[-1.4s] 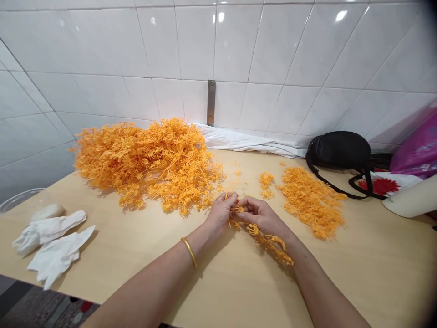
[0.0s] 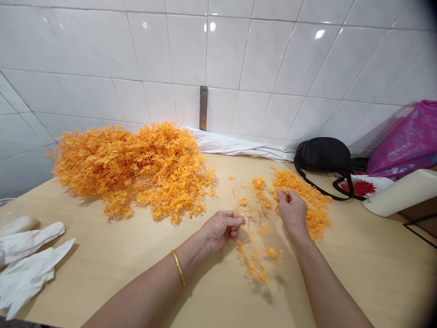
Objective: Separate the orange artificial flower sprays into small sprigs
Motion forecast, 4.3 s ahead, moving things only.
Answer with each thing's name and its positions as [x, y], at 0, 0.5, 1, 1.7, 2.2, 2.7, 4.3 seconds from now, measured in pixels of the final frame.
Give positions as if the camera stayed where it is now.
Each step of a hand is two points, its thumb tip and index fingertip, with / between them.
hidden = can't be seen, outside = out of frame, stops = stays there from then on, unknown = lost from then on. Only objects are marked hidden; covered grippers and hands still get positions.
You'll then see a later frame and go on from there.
orange artificial flower spray: [254, 251] [231, 206] [228, 204] [242, 208] [249, 253] [231, 276] [245, 235]
left hand: [245, 219]/[241, 221] [229, 199]/[234, 198] [231, 202]/[230, 197] [231, 203]/[231, 201] [234, 231]/[236, 226] [219, 239]/[210, 241] [238, 235]/[234, 240]
right hand: [274, 190]/[276, 193] [233, 208]/[236, 215] [229, 217]/[230, 221] [244, 243]/[239, 246] [272, 230]/[263, 224] [239, 251]/[241, 254] [264, 209]/[263, 216]

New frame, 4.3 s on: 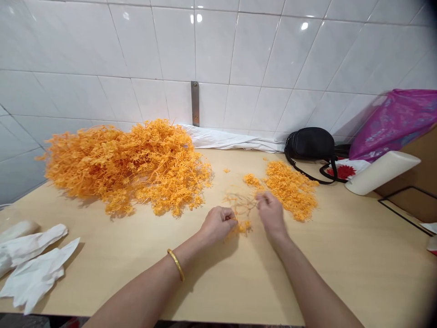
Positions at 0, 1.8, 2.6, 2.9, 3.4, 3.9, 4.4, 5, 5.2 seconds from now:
orange artificial flower spray: [242, 220] [236, 200] [237, 197] [237, 197] [237, 197] [236, 190] [239, 207] [224, 204] [223, 203]
left hand: [236, 222]/[232, 226] [228, 200]/[224, 210] [219, 195]/[216, 205] [214, 191]/[212, 198] [206, 184]/[205, 190] [203, 183]/[208, 183] [216, 191]/[220, 188] [217, 192]/[218, 199] [212, 188]/[216, 196]
right hand: [258, 196]/[257, 203] [264, 197]/[263, 211] [278, 195]/[281, 210] [288, 214]/[286, 204] [263, 209]/[263, 195] [263, 177]/[257, 182] [252, 205]/[253, 211] [235, 210]/[232, 203] [238, 207]/[229, 203]

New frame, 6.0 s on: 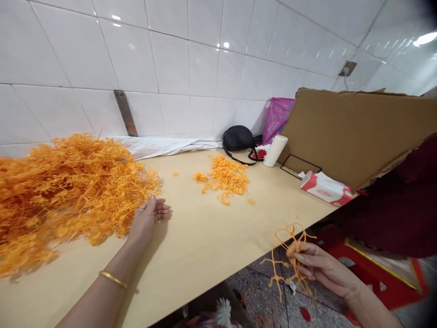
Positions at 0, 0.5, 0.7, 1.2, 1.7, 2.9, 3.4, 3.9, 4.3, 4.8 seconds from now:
orange artificial flower spray: [290, 260] [302, 273] hidden hidden hidden hidden hidden hidden hidden hidden
left hand: [157, 196]/[164, 202] [159, 199]/[164, 203] [164, 199]/[167, 205] [170, 199]/[171, 208] [174, 203]/[178, 209] [157, 197]/[151, 191] [156, 199]/[153, 194] [157, 195]/[153, 194] [162, 191]/[161, 194] [162, 197]/[164, 198]
right hand: [294, 255]/[288, 253] [312, 283]/[310, 284] unknown

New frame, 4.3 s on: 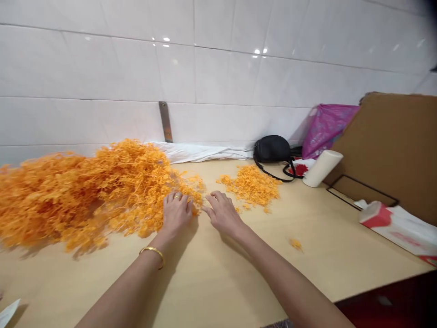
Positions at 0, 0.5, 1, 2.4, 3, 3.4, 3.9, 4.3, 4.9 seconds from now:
orange artificial flower spray: hidden hidden [191, 194] [188, 189] [225, 185] [245, 202] [223, 213] [205, 259] [194, 259]
left hand: [190, 201]/[188, 203] [189, 207]/[190, 208] [186, 200]/[182, 188] [175, 196]/[170, 170] [168, 175]/[173, 163] [168, 177]/[172, 172] [197, 191]/[197, 190] [202, 203]/[202, 204] [198, 205]/[197, 205]
right hand: [208, 205]/[206, 198] [251, 223]/[253, 209] [195, 176]/[195, 181] [200, 174]/[198, 175] [220, 160]/[220, 167] [244, 180]/[246, 183] [231, 190]/[229, 194] [212, 228]/[204, 223] [199, 199]/[196, 195]

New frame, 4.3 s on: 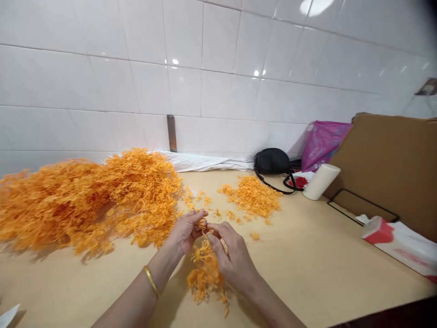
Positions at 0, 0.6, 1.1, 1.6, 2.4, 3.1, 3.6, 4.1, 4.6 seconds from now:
orange artificial flower spray: [207, 269] [196, 268] [194, 265] [190, 277] [188, 264] [199, 265] [196, 261] [205, 253] [212, 260]
left hand: [205, 211]/[205, 213] [201, 214]/[199, 213] [211, 213]/[207, 216] [215, 223]/[215, 228] [209, 213]/[210, 216] [205, 210]/[203, 211] [199, 205]/[199, 206] [201, 205]/[198, 191] [217, 206]/[216, 213]
right hand: [215, 236]/[207, 231] [202, 208]/[200, 204] [208, 208]/[209, 213] [225, 194]/[226, 201] [237, 187]/[236, 192] [216, 199]/[217, 211] [222, 195]/[221, 195] [211, 207]/[212, 210] [216, 203]/[218, 214]

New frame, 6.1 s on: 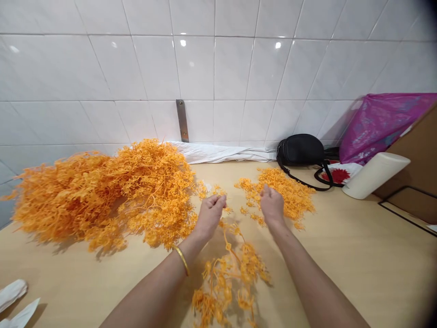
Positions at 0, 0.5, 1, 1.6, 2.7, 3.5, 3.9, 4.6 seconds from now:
orange artificial flower spray: [229, 276] [217, 255] [218, 258] [225, 250] [226, 255] [230, 256] [228, 256] [235, 254]
left hand: [227, 196]/[225, 208] [201, 184]/[199, 191] [202, 184]/[204, 193] [226, 200]/[225, 201] [238, 210]/[232, 216] [235, 218]/[236, 216] [245, 220]/[239, 217] [233, 207]/[227, 210]
right hand: [261, 187]/[257, 199] [217, 193]/[215, 189] [223, 210]/[220, 201] [237, 200]/[235, 207] [234, 202]/[239, 211] [228, 212]/[224, 207] [236, 202]/[239, 208] [233, 211]/[234, 214]

